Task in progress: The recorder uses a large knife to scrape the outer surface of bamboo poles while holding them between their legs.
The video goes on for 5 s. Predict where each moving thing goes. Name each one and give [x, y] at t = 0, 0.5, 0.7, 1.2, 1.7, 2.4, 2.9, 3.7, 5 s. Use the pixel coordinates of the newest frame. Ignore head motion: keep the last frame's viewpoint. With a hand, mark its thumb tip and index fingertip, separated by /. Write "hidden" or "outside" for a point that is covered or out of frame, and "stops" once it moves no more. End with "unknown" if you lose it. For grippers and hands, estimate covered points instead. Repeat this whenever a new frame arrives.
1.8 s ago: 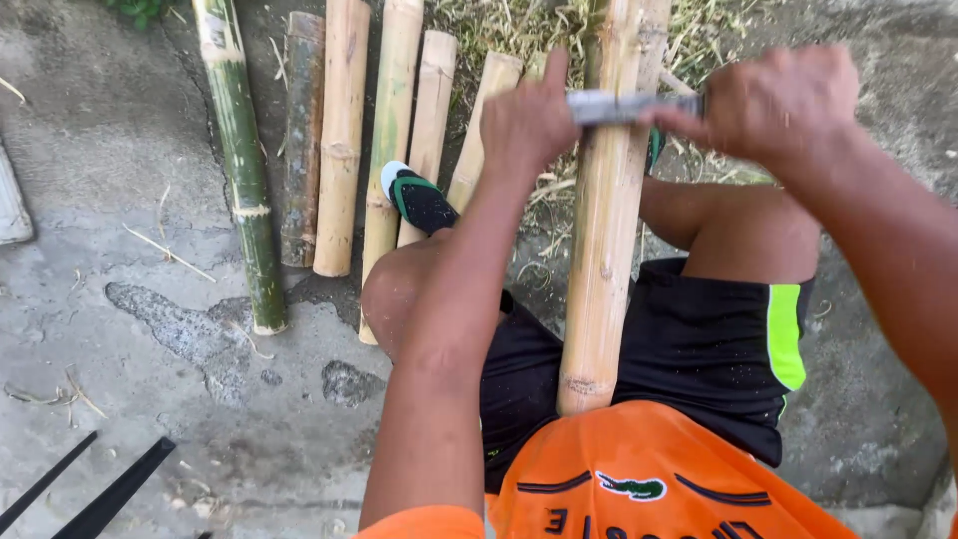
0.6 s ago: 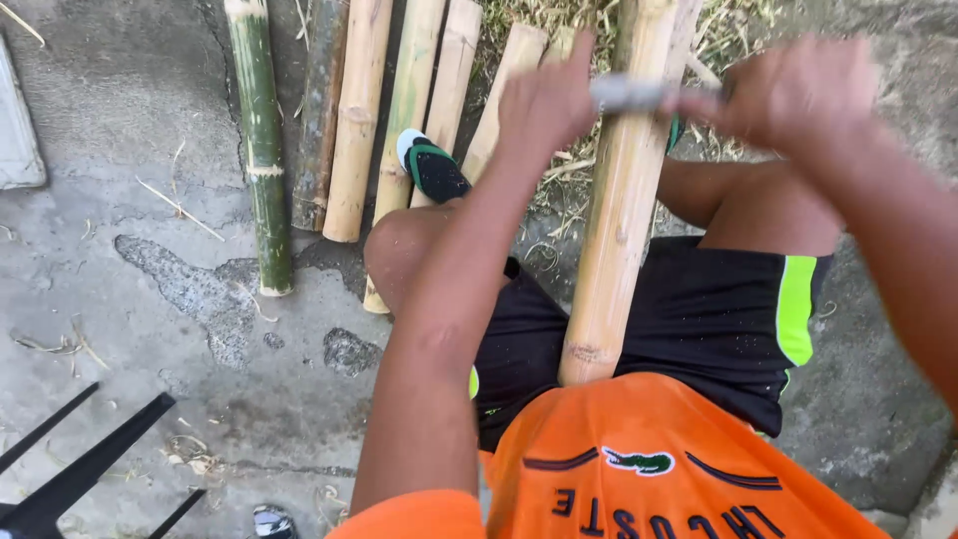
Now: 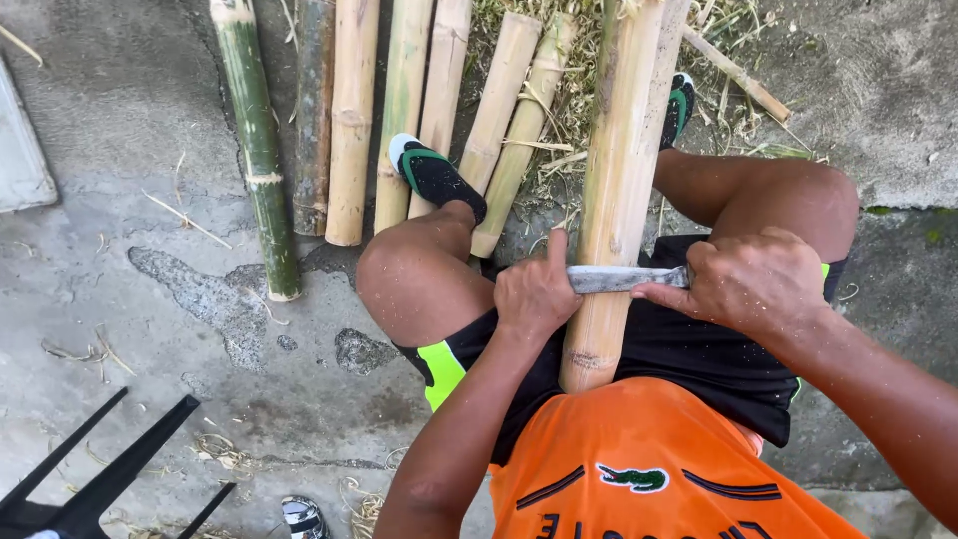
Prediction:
large steel knife: [636, 279] [674, 40] [666, 79] [655, 115] [654, 170] [674, 25] [657, 145] [666, 124] [676, 91]
left hand: [583, 267]/[556, 241] [583, 25]/outside [578, 79]/[574, 19] [592, 107]/[570, 75] [595, 163]/[575, 120] [583, 22]/outside [600, 131]/[588, 106] [621, 127]/[577, 70] [608, 82]/[588, 9]
right hand: [642, 293]/[721, 288] [685, 61]/[764, 58] [677, 95]/[749, 99] [660, 142]/[713, 137] [661, 194]/[728, 195] [679, 46]/[735, 50] [656, 168]/[703, 166] [681, 156]/[743, 141] [676, 114]/[751, 123]

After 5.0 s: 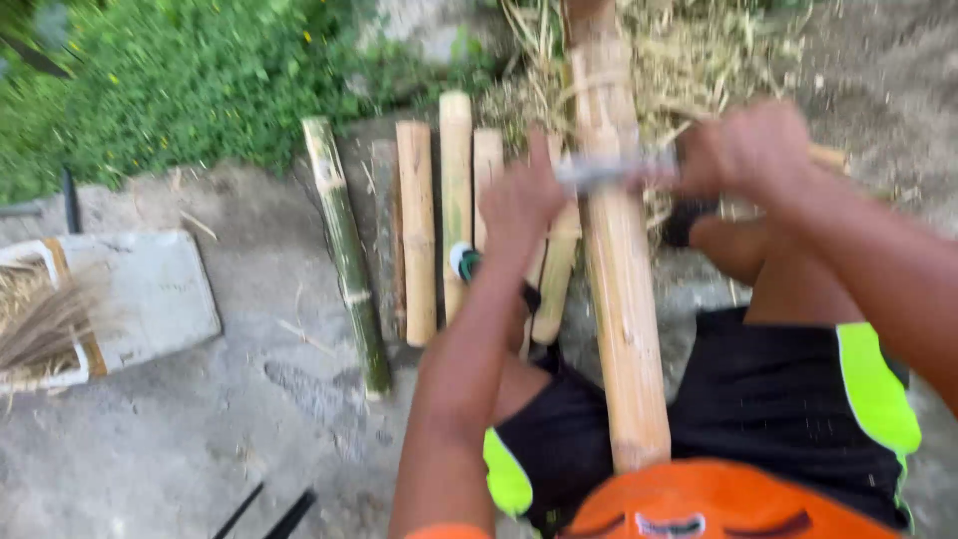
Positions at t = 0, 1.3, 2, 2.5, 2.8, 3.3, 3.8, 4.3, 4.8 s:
large steel knife: [626, 169] [613, 116] [620, 162] [619, 144] [616, 153] [605, 112] [614, 148] [612, 149] [624, 125]
left hand: [565, 173]/[530, 124] [554, 136]/[523, 86] [562, 164]/[533, 125] [560, 152]/[529, 109] [561, 144]/[532, 113] [547, 131]/[521, 105] [562, 135]/[526, 105] [553, 157]/[531, 125] [554, 139]/[538, 117]
right hand: [627, 191]/[711, 182] [632, 130]/[720, 120] [632, 165]/[725, 155] [630, 166]/[727, 158] [619, 162]/[713, 158] [609, 145]/[706, 135] [628, 144]/[726, 133] [627, 159]/[733, 146] [634, 143]/[740, 133]

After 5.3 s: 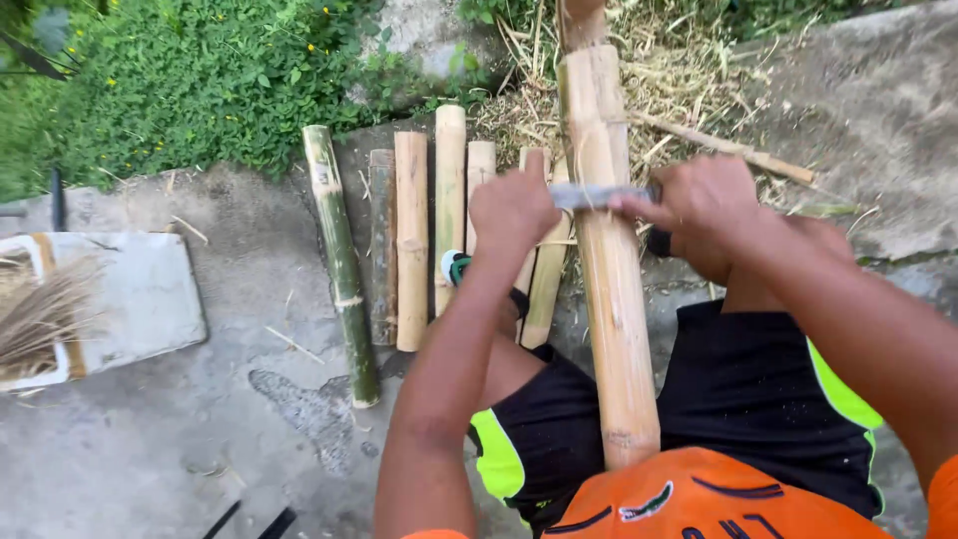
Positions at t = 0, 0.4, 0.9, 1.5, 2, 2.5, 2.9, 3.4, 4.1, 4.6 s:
large steel knife: [611, 196] [623, 305] [592, 147] [603, 140] [601, 120] [595, 147] [592, 161] [587, 114] [591, 162] [586, 122]
left hand: [542, 196]/[530, 167] [575, 302]/[560, 275] [540, 146]/[528, 102] [550, 132]/[539, 99] [547, 102]/[532, 62] [545, 138]/[528, 95] [544, 150]/[516, 111] [534, 112]/[517, 73] [542, 148]/[519, 112] [534, 119]/[511, 92]
right hand: [616, 209]/[675, 206] [628, 314]/[660, 307] [591, 163]/[624, 154] [606, 157]/[653, 159] [600, 126]/[653, 138] [601, 161]/[655, 173] [596, 174]/[648, 176] [593, 128]/[642, 133] [599, 176]/[660, 174] [596, 128]/[655, 136]

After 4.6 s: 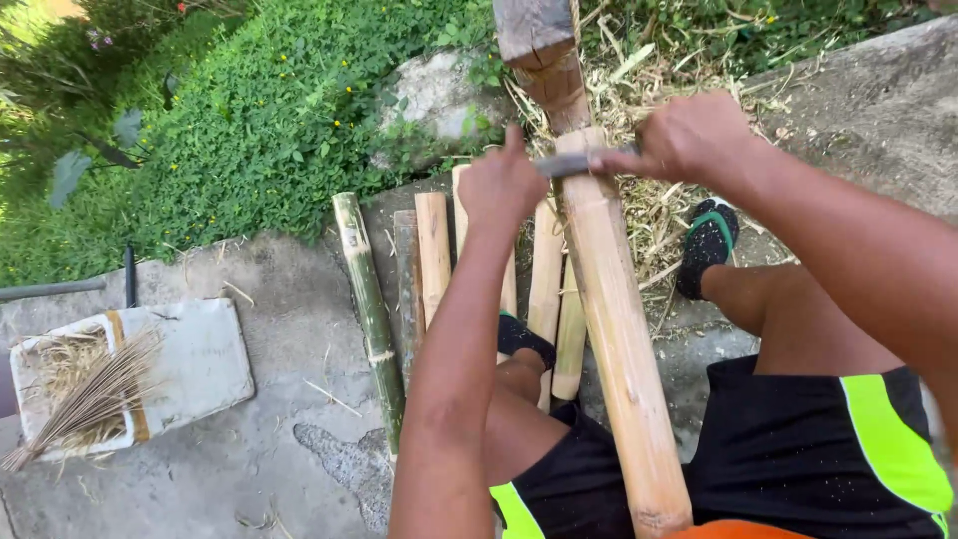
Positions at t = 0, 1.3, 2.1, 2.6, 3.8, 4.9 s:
large steel knife: [593, 160] [606, 204] [626, 362] [599, 293] [603, 212] [597, 240]
left hand: [536, 163]/[510, 137] [542, 196]/[519, 152] [571, 351]/[560, 324] [543, 280]/[530, 251] [543, 191]/[534, 167] [544, 238]/[522, 187]
right hand: [602, 170]/[675, 165] [607, 206]/[666, 204] [633, 367]/[666, 356] [602, 304]/[631, 290] [610, 219]/[648, 219] [610, 248]/[665, 245]

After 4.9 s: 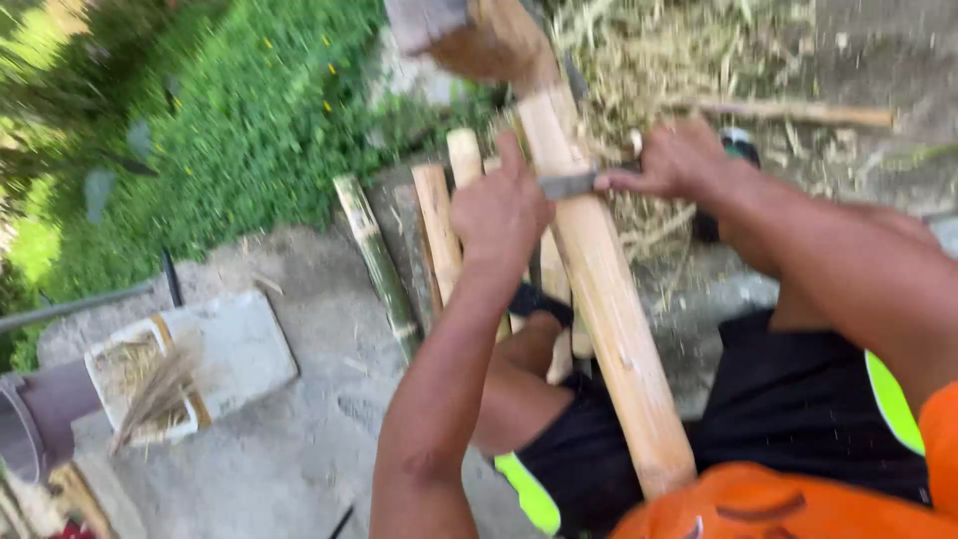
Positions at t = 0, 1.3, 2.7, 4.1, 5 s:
large steel knife: [590, 181] [566, 116] [567, 114] [647, 262] [642, 280]
thick scraped bamboo pole: [606, 292] [606, 292] [606, 292] [641, 265] [650, 294]
left hand: [532, 187]/[502, 136] [493, 126]/[460, 86] [496, 151]/[466, 54] [692, 330]/[645, 287] [681, 339]/[664, 299]
right hand: [605, 188]/[667, 176] [586, 143]/[636, 142] [574, 131]/[654, 112] [679, 261]/[757, 226] [674, 288]/[751, 257]

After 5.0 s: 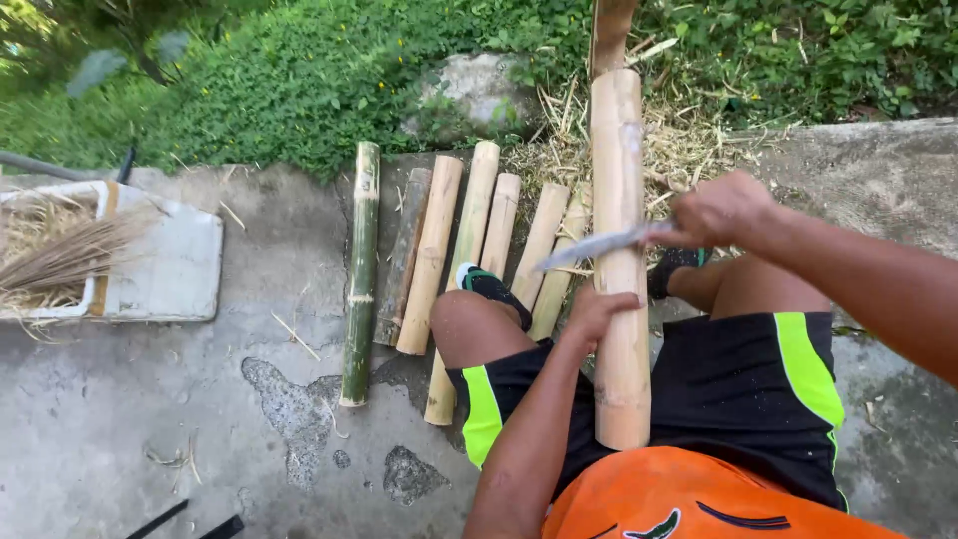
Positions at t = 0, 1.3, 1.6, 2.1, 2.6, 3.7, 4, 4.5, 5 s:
large steel knife: [621, 240] [633, 259] [630, 254] [631, 282] [613, 189] [636, 253] [632, 234] [632, 230] [624, 153]
thick scraped bamboo pole: [620, 262] [620, 222] stops
left hand: [638, 302]/[626, 277] [588, 264]/[577, 245] [580, 262]/[571, 240] [577, 276]/[573, 267] [560, 191]/[553, 190] [589, 242]/[573, 232] [601, 222]/[569, 211] [590, 224]/[570, 211] [578, 151]/[565, 137]
right hand: [647, 243]/[704, 235] [661, 282]/[682, 262] [650, 278]/[685, 257] [652, 277]/[700, 287] [644, 175]/[688, 204] [661, 237]/[687, 254] [662, 215]/[691, 232] [662, 214]/[693, 234] [652, 141]/[689, 162]

